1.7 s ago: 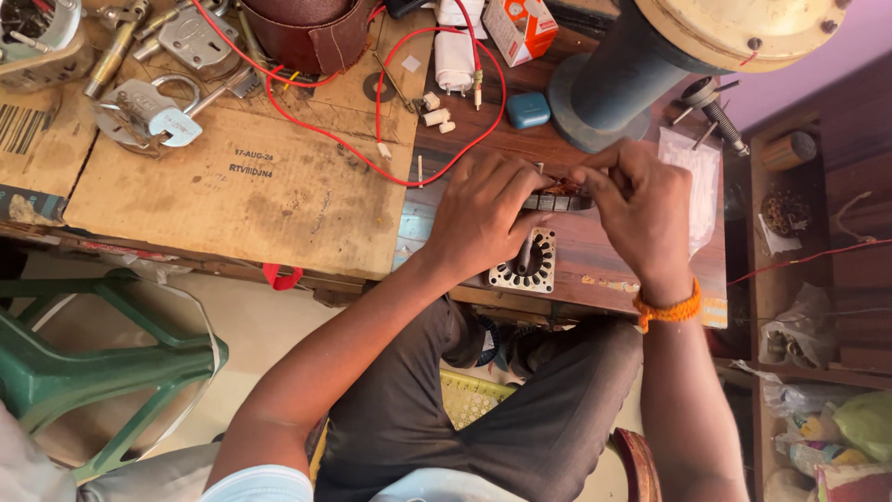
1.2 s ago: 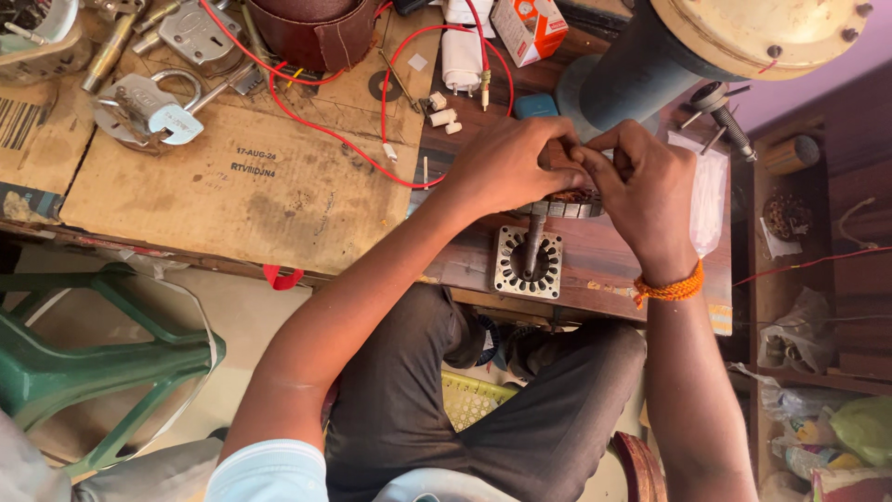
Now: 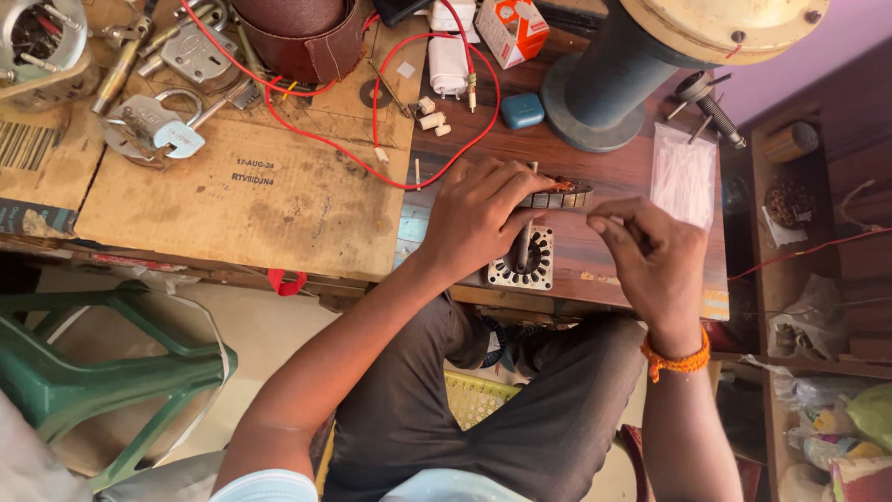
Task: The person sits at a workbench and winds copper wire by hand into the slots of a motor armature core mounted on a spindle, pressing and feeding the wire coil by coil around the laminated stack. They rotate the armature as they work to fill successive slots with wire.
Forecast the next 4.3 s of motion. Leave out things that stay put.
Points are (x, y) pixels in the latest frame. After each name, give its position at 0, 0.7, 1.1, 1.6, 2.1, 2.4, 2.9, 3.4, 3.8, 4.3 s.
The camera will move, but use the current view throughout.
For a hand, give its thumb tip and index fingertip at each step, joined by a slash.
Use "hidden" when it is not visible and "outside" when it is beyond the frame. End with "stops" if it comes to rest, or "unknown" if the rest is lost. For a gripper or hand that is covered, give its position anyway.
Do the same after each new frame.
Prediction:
thin copper winding wire: (585, 215) (553, 149) (550, 194) (528, 228) (566, 238) (569, 206) (555, 157) (536, 200) (527, 215) (572, 225)
left hand: (539, 215)/(546, 181) (567, 176)/(557, 145) (528, 183)/(539, 176) (530, 183)/(542, 172) (545, 214)/(553, 179) (538, 215)/(549, 185) (556, 219)/(547, 139) (533, 189)/(542, 179) (531, 184)/(544, 172) (542, 215)/(547, 183)
right hand: (597, 219)/(601, 215) (561, 150)/(569, 142) (558, 197)/(569, 187) (534, 231)/(537, 224) (575, 241)/(578, 235) (579, 211)/(585, 208) (564, 155)/(567, 147) (545, 203)/(558, 201) (533, 217)/(545, 213) (582, 230)/(583, 225)

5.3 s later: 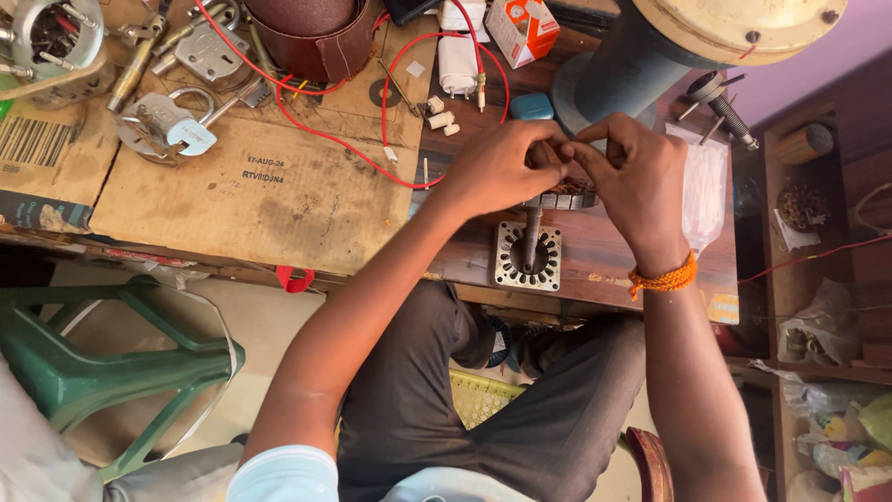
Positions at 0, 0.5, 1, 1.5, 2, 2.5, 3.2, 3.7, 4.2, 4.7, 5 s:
round slotted armature core on shaft: (551, 198) (540, 196) (553, 199) (556, 196) (566, 198) (546, 197) (530, 199) (517, 199) (516, 196) (514, 198) (523, 196)
thin copper winding wire: (564, 146) (530, 216) (573, 235) (585, 188) (582, 147) (546, 210) (536, 239) (537, 188) (517, 149) (503, 220) (501, 255)
left hand: (565, 173)/(562, 157) (525, 185)/(538, 175) (555, 219)/(564, 182) (553, 212)/(557, 181) (591, 170)/(585, 137) (541, 184)/(553, 169) (519, 214)/(519, 182) (521, 217)/(522, 186) (515, 172)/(506, 149) (489, 187)/(495, 183) (502, 187)/(507, 180)
right hand: (572, 145)/(584, 138) (537, 223)/(547, 216) (585, 238)/(584, 234) (598, 187)/(602, 184) (587, 143)/(610, 141) (548, 217)/(562, 204) (547, 251)/(545, 233) (550, 190)/(555, 189) (527, 156)/(528, 140) (517, 228)/(527, 218) (507, 255)/(508, 249)

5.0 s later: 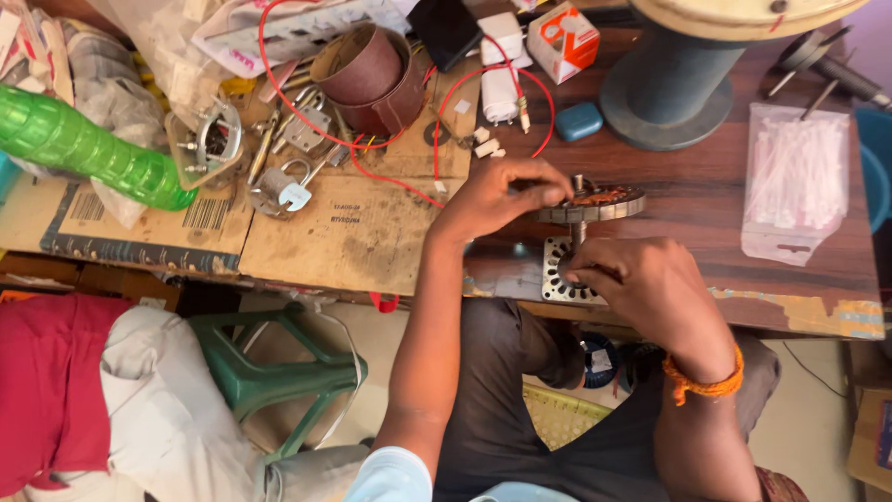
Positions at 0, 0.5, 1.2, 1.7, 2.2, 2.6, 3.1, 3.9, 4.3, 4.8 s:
round slotted armature core on shaft: (590, 206) (585, 205) (584, 208) (557, 207) (584, 196) (590, 194) (596, 201) stops
thin copper winding wire: (569, 269) (622, 234) (599, 153) (559, 214) (570, 233) (579, 254) (650, 257) (639, 259) (616, 177) (631, 178)
left hand: (563, 200)/(571, 193) (580, 225)/(575, 190) (569, 219)/(542, 140) (541, 193)/(547, 184) (563, 188)/(570, 177) (569, 187)/(576, 175) (590, 222)/(591, 188) (593, 218)/(594, 185) (598, 221)/(592, 192) (601, 218)/(591, 191)
right hand: (573, 269)/(574, 263) (629, 238)/(632, 234) (603, 154)/(618, 150) (575, 220)/(586, 208) (580, 242)/(580, 233) (583, 258)/(585, 252) (665, 254)/(658, 252) (654, 259)/(642, 255) (624, 173)/(640, 175) (639, 173)/(652, 169)

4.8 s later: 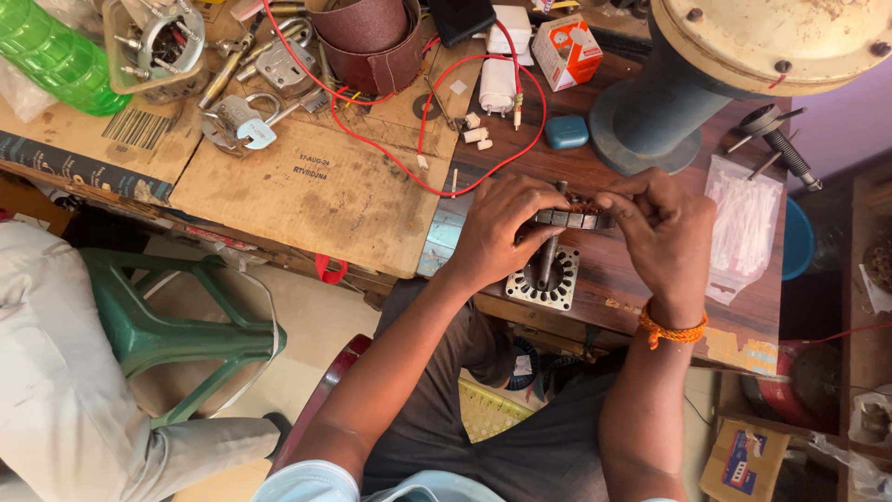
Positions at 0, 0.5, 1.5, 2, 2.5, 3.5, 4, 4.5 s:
thin copper winding wire: (595, 198) (613, 158) (554, 257) (622, 240) (599, 194) (549, 238) (588, 267) (603, 221)
left hand: (562, 229)/(560, 202) (573, 192)/(557, 171) (560, 203)/(569, 193) (562, 233)/(574, 197) (566, 234)/(568, 204) (555, 202)/(559, 194) (569, 240)/(580, 204) (574, 233)/(576, 204)
right hand: (604, 194)/(615, 194) (617, 160)/(637, 167) (558, 261)/(557, 257) (634, 248)/(636, 230) (604, 195)/(617, 197) (557, 242)/(561, 234) (598, 275)/(593, 264) (611, 220)/(625, 220)

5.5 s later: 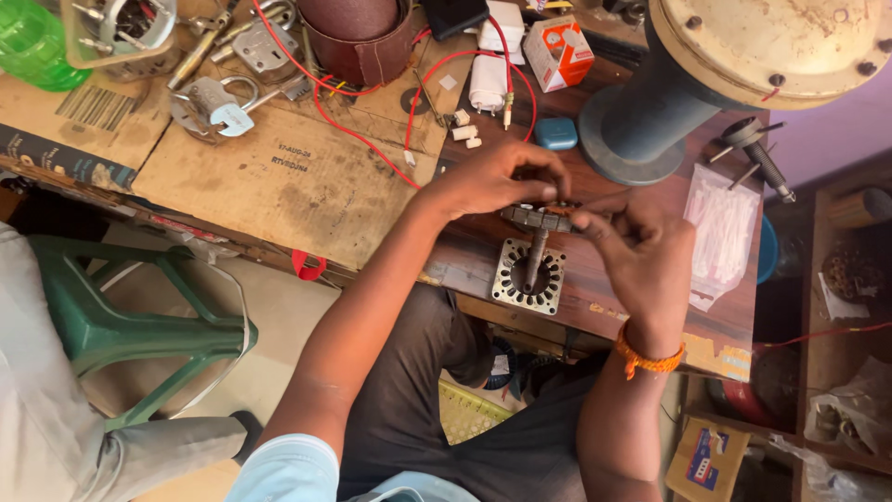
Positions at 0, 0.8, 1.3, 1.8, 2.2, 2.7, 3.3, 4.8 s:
thin copper winding wire: (570, 212) (607, 249) (584, 203) (595, 172) (582, 203) (531, 266) (597, 235) (566, 213)
left hand: (555, 201)/(564, 196) (554, 242)/(572, 206) (554, 236)/(563, 203) (564, 241)/(588, 186) (547, 185)/(545, 186) (553, 215)/(550, 198) (550, 233)/(565, 196) (550, 200)/(556, 195)
right hand: (577, 214)/(593, 220) (620, 254)/(618, 248) (593, 200)/(610, 205) (601, 170)/(613, 181) (587, 200)/(602, 204) (535, 270)/(535, 268) (605, 238)/(611, 233) (574, 215)/(588, 209)

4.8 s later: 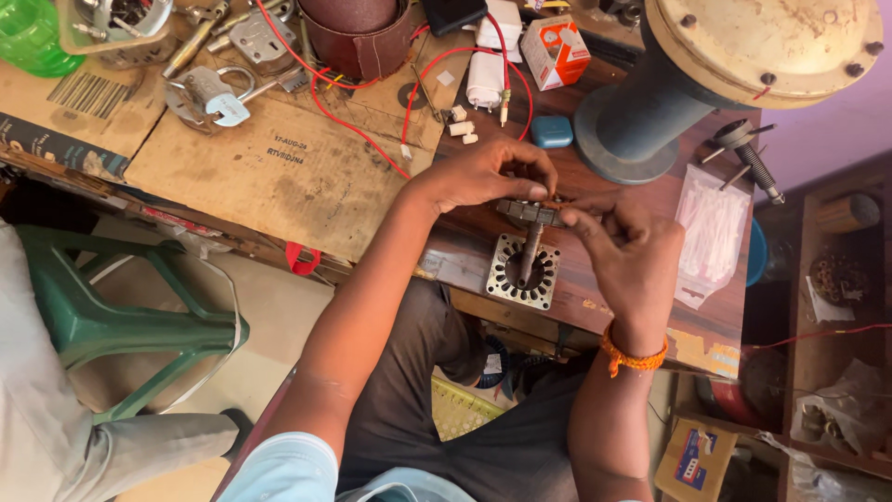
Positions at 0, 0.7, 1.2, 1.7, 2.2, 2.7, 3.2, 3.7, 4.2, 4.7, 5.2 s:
thin copper winding wire: (560, 211) (559, 269) (588, 212) (586, 214) (588, 180) (569, 213) (538, 262) (599, 243) (583, 218) (590, 183) (573, 221)
left hand: (545, 198)/(551, 193) (553, 242)/(563, 200) (554, 234)/(555, 200) (560, 236)/(557, 200) (572, 202)/(547, 195) (552, 202)/(563, 193) (549, 204)/(561, 194) (553, 236)/(556, 198) (562, 235)/(554, 199) (576, 195)/(548, 199) (548, 199)/(558, 193)
right hand: (568, 212)/(582, 207) (566, 268)/(564, 263) (596, 212)/(608, 209) (592, 215)/(606, 217) (595, 179)/(604, 184) (576, 217)/(584, 214) (543, 265)/(544, 260) (609, 249)/(614, 241) (590, 218)/(604, 221) (597, 182)/(612, 191) (579, 222)/(591, 218)

